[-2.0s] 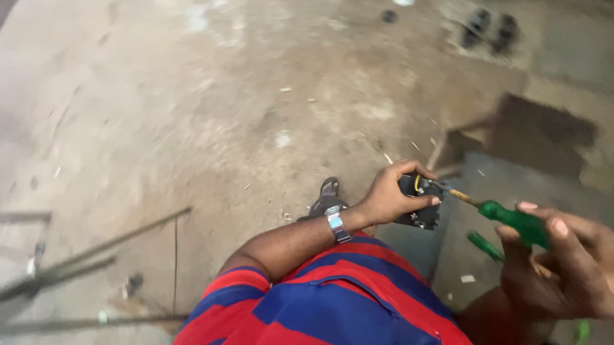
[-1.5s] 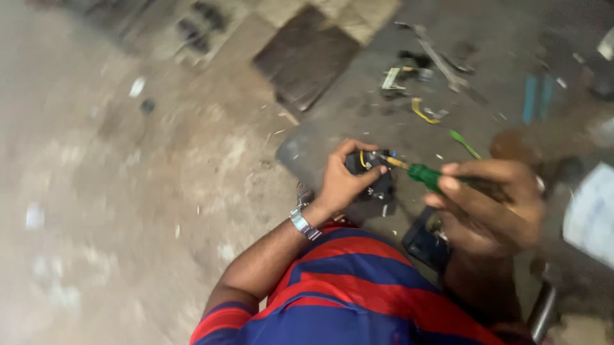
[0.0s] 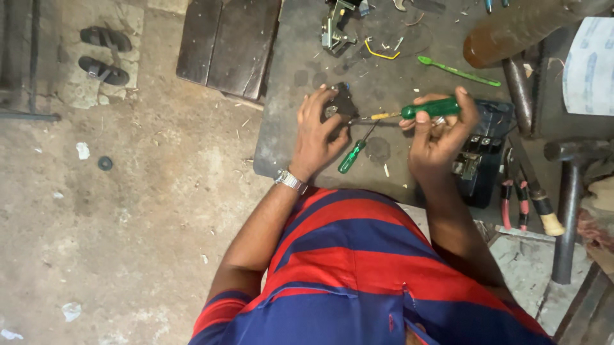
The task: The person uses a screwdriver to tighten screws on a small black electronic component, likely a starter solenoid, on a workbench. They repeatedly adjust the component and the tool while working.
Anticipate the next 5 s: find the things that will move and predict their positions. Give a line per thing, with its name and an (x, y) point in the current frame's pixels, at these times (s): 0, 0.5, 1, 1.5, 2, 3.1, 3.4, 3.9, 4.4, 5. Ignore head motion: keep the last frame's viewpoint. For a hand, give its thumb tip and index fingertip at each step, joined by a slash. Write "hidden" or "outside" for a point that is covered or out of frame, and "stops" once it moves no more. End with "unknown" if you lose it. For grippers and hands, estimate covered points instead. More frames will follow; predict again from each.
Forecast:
black electrical contactor component: (339, 105) (339, 111) (341, 111) (340, 110) (339, 109) (337, 114) (338, 116) (338, 118) (338, 119) (339, 124)
large green screwdriver with yellow sleeve: (407, 112) (404, 117) (403, 123) (400, 118) (407, 109) (407, 120) (406, 124) (392, 128) (395, 132) (399, 139)
left hand: (346, 130)/(345, 119) (349, 132)/(342, 123) (351, 132)/(345, 124) (348, 133)/(343, 123) (347, 133)/(341, 123) (350, 136)/(348, 125) (349, 138)/(347, 125) (349, 140)/(346, 128) (350, 142)/(347, 132) (350, 147)/(348, 134)
right hand: (419, 113)/(458, 92) (416, 113)/(456, 92) (413, 122)/(450, 102) (409, 113)/(443, 96) (432, 100)/(465, 75) (446, 111)/(464, 85) (434, 115)/(459, 94) (429, 126)/(439, 96) (433, 129)/(440, 106) (435, 128)/(442, 110)

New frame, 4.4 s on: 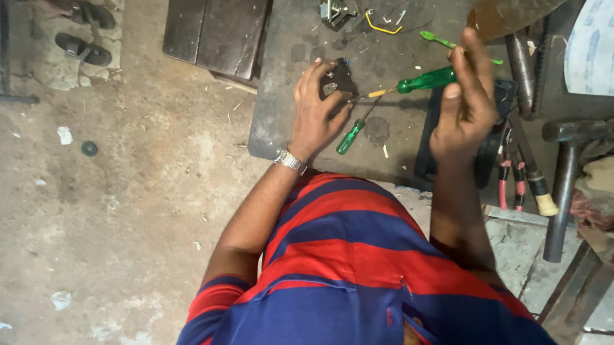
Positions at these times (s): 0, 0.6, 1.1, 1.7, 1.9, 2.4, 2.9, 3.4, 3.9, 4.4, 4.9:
large green screwdriver with yellow sleeve: (403, 87) (406, 98) (395, 97) (393, 103) (391, 97) (393, 100) (390, 97) (390, 101) (387, 100) (383, 101) (381, 105)
right hand: (446, 83)/(456, 54) (447, 84)/(455, 63) (439, 102)/(448, 63) (422, 93)/(427, 72) (429, 100)/(427, 78) (410, 93)/(422, 71) (421, 102)/(419, 77) (408, 97)/(416, 76) (412, 108)/(414, 80) (407, 101)/(410, 81) (405, 105)/(394, 92)

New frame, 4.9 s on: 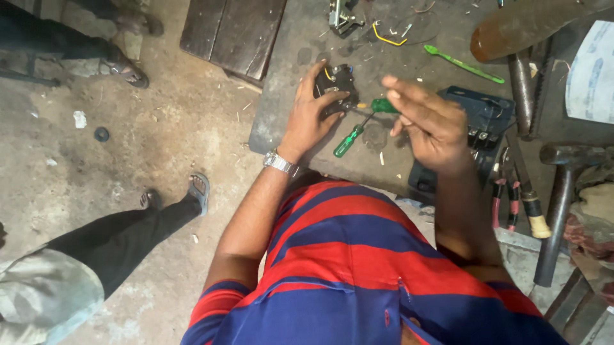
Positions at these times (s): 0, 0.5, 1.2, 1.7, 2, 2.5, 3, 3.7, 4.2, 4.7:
black electrical contactor component: (336, 88) (337, 89) (341, 91) (342, 92) (344, 91) (334, 104) (325, 94) (318, 96) (380, 101) (378, 132)
large green screwdriver with yellow sleeve: (377, 105) (386, 102) (378, 58) (366, 50) (377, 52) (439, 58) (413, 67) (408, 62) stops
blue metal starter box: (470, 146) (470, 146) (470, 146) (470, 146) (470, 146) (470, 146) (470, 146) (457, 145) (446, 155) (431, 159)
left hand: (344, 117)/(348, 91) (346, 115)/(349, 88) (347, 121)/(343, 56) (345, 118)/(337, 59) (346, 118)/(332, 63) (330, 139)/(337, 73) (330, 125)/(328, 66) (326, 122)/(315, 69) (381, 128)/(377, 76) (378, 161)/(368, 100)
right hand: (401, 108)/(390, 93) (402, 103)/(412, 79) (395, 52)/(406, 26) (385, 31)/(384, 3) (392, 44)/(405, 13) (431, 86)/(446, 79) (408, 81)/(420, 58) (452, 140)/(457, 132) (467, 169)/(479, 160) (445, 131)/(438, 120)

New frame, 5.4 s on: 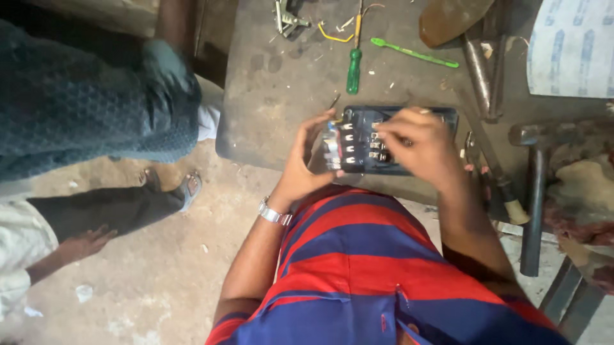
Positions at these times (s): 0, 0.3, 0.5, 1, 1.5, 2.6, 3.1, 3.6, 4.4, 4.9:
black electrical contactor component: (342, 142) (355, 137) (352, 138) (362, 139) stops
large green screwdriver with yellow sleeve: (356, 50) (356, 50) (356, 50) (356, 50) (356, 50) (356, 50) (356, 50) (356, 50) (357, 44) (425, 71)
left hand: (344, 173)/(328, 115) (351, 161)/(348, 109) (348, 164)/(343, 110) (356, 164)/(362, 113) (360, 167)/(364, 116) (357, 167)/(360, 114) (366, 171)/(362, 115) (335, 155)/(324, 130) (272, 155)/(260, 164) (276, 141)/(267, 155)
right hand: (380, 133)/(378, 123) (380, 157)/(376, 135) (383, 145)/(379, 135) (435, 133)/(437, 127) (435, 134)/(437, 128) (435, 138)/(437, 132) (433, 138)/(434, 132) (419, 139)/(421, 133) (331, 71)/(335, 50) (422, 96)/(432, 68)

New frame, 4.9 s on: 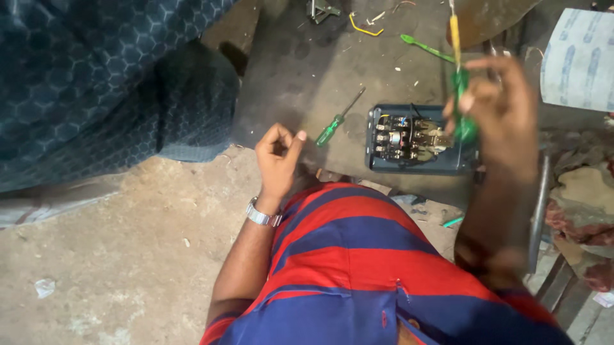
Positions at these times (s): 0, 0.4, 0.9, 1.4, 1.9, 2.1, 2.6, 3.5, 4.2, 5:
large green screwdriver with yellow sleeve: (460, 73) (333, 162) (287, 223) (352, 170) (379, 173) (377, 177) (369, 195) (379, 191) (378, 192) (386, 189)
left hand: (303, 131)/(293, 144) (309, 140)/(329, 152) (230, 223)/(275, 231) (328, 170)/(341, 166) (354, 182)/(359, 172) (352, 182)/(354, 173) (365, 200)/(366, 188) (357, 190)/(354, 183) (364, 196)/(351, 192) (362, 192)/(349, 189)
right hand: (459, 96)/(470, 70) (341, 201)/(346, 176) (323, 241)/(311, 230) (350, 183)/(348, 164) (386, 186)/(384, 160) (389, 188)/(388, 163) (371, 208)/(370, 187) (385, 200)/(386, 187) (381, 199)/(379, 186) (391, 197)/(389, 185)

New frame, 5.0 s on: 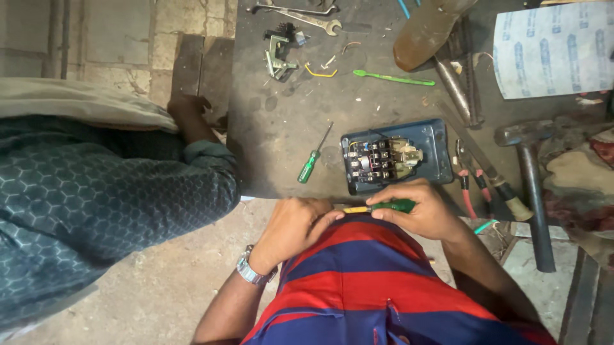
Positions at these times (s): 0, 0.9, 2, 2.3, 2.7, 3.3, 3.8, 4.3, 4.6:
black electrical contactor component: (363, 162) (363, 162) (363, 162) (362, 139) (366, 145) stops
large green screwdriver with yellow sleeve: (369, 208) (506, 141) (519, 140) (464, 138) (424, 129) (426, 126) (404, 126) (398, 126) (406, 124)
blue metal starter box: (396, 156) (396, 156) (388, 160) stops
left hand: (342, 215)/(332, 215) (347, 179)/(334, 152) (340, 146)/(351, 123) (368, 179)/(351, 132) (373, 182)/(358, 131) (374, 180)/(358, 130) stops
right hand: (376, 214)/(372, 203) (512, 159)/(532, 154) (549, 139)/(613, 131) (483, 139)/(553, 130) (434, 126)/(476, 110) (421, 125)/(464, 103) (424, 122)/(439, 101) (432, 125)/(435, 103) (443, 120)/(445, 101)

